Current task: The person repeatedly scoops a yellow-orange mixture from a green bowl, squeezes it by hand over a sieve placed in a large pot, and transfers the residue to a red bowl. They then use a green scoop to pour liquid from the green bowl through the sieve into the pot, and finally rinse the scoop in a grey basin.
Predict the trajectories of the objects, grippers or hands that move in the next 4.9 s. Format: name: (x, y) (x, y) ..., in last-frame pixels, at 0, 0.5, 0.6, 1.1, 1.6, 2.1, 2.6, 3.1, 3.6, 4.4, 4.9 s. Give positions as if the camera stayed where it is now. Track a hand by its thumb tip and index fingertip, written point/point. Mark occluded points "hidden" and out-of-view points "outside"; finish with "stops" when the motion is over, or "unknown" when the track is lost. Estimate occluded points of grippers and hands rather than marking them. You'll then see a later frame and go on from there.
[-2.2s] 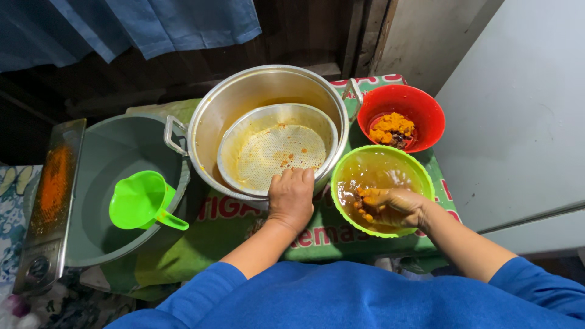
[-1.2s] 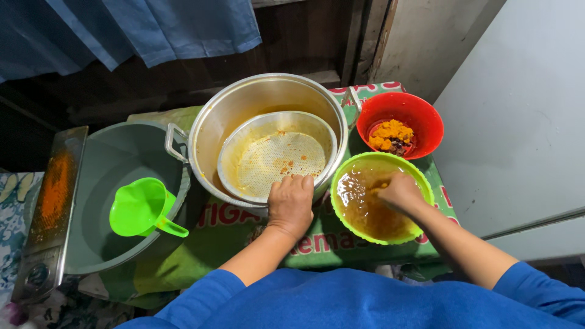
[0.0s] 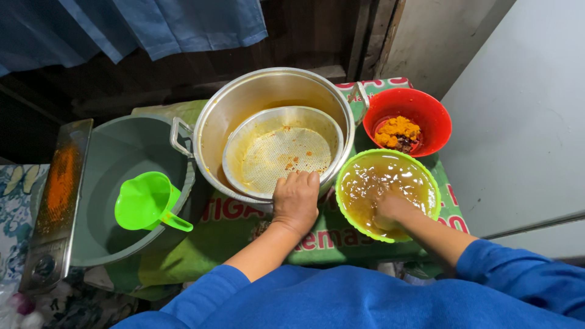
right hand: (376, 216)/(380, 205) (382, 226)/(381, 224) (380, 226)/(376, 225) (378, 206)/(362, 197) (378, 199)/(367, 196) (377, 197)/(372, 198) (380, 200)/(369, 194) (378, 199)/(375, 195) (378, 188)/(382, 184) (404, 145)/(409, 140) (373, 175)/(376, 168)

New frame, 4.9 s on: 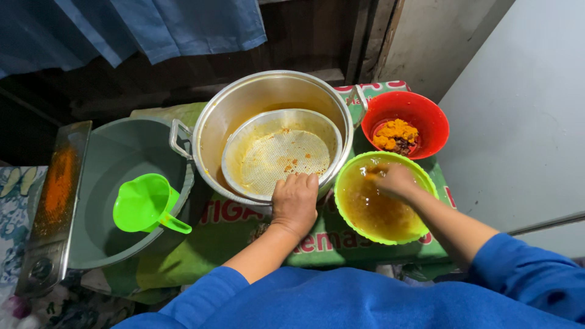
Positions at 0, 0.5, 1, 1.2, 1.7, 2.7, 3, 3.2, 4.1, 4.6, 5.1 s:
right hand: (370, 176)/(373, 170) (359, 207)/(367, 189) (372, 226)/(372, 219) (374, 225)/(362, 220) (376, 205)/(367, 196) (384, 207)/(381, 201) (382, 189)/(386, 186) (395, 164)/(396, 162) (360, 207)/(365, 183) (381, 221)/(384, 217) (373, 222)/(368, 223)

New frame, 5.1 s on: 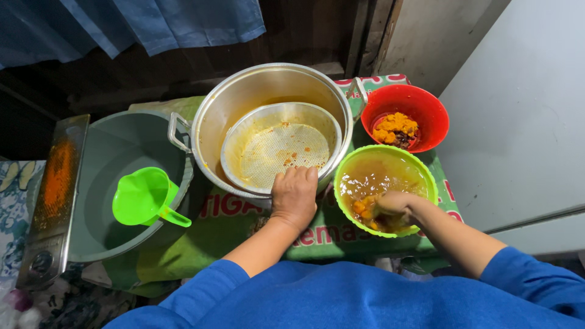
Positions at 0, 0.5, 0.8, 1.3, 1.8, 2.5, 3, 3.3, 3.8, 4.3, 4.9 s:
right hand: (372, 217)/(367, 218) (376, 202)/(365, 197) (376, 198)/(373, 199) (356, 195)/(359, 169) (357, 199)/(363, 181) (371, 219)/(361, 215) (370, 198)/(364, 194) (374, 197)/(370, 194) (379, 204)/(379, 197) (390, 169)/(386, 165) (379, 190)/(379, 178)

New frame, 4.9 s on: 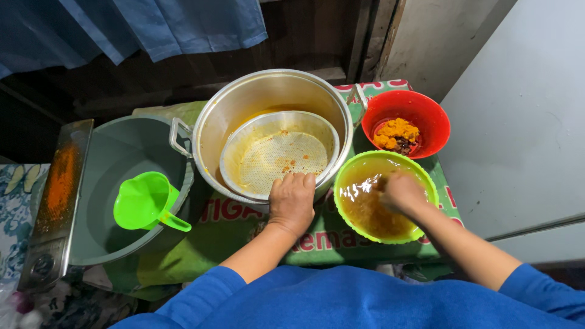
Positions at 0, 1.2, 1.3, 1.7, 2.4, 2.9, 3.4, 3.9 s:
round metal sieve: (280, 156) (278, 155) (278, 155) (277, 155) (277, 148) (284, 137) (279, 134) (280, 146)
left hand: (304, 195)/(310, 187) (303, 192)/(309, 185) (304, 192)/(309, 185) (302, 192)/(308, 186) (304, 189)/(307, 187) (289, 170)/(254, 153) (251, 169)/(241, 158) (252, 168)/(237, 152)
right hand: (379, 195)/(379, 183) (372, 216)/(371, 210) (382, 210)/(380, 202) (365, 176)/(369, 169) (328, 135)/(334, 108) (341, 124)/(349, 104) (338, 121)/(342, 109) (212, 141)/(209, 132)

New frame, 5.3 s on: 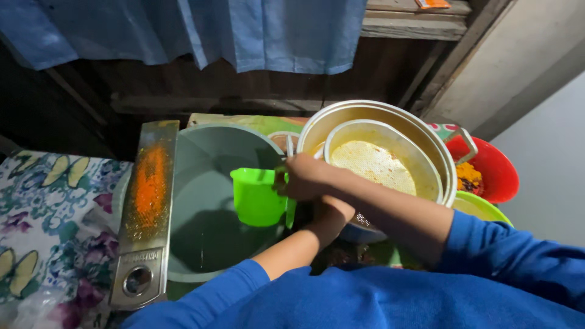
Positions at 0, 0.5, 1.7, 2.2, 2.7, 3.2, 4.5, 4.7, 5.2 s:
round metal sieve: (382, 171) (399, 175) (403, 163) (401, 166) (395, 165) stops
green plastic scoop with handle: (260, 196) (364, 125) (496, 216) (477, 229) (464, 231) (481, 227) (510, 181) (508, 180) (513, 175)
left hand: (349, 196)/(339, 188) (362, 184)/(343, 165) (369, 185)/(355, 160) (365, 185)/(354, 164) (357, 185)/(346, 164) (360, 188)/(349, 167) stops
right hand: (280, 192)/(281, 185) (412, 113)/(399, 108) (481, 233)/(483, 220) (474, 240)/(480, 223) (477, 234)/(480, 226) (510, 232)/(513, 224) (547, 169)/(547, 160) (545, 166)/(543, 158) (545, 159)/(542, 150)

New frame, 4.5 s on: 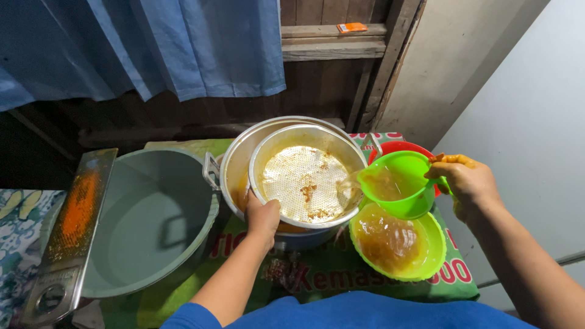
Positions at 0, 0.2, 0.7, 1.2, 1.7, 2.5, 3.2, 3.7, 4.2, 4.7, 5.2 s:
green plastic scoop with handle: (399, 185) (397, 183) (396, 179) (394, 174) (386, 170) (355, 155) (412, 196) (406, 225) (391, 236) (401, 233) (415, 189)
right hand: (431, 171)/(432, 163) (429, 169)/(428, 161) (424, 162)/(423, 154) (414, 156)/(416, 145) (400, 155)/(404, 141) (357, 179)/(351, 163) (424, 198)/(428, 186) (405, 247)/(400, 233) (402, 244)/(407, 234) (432, 235)/(435, 230) (452, 189)/(461, 183)

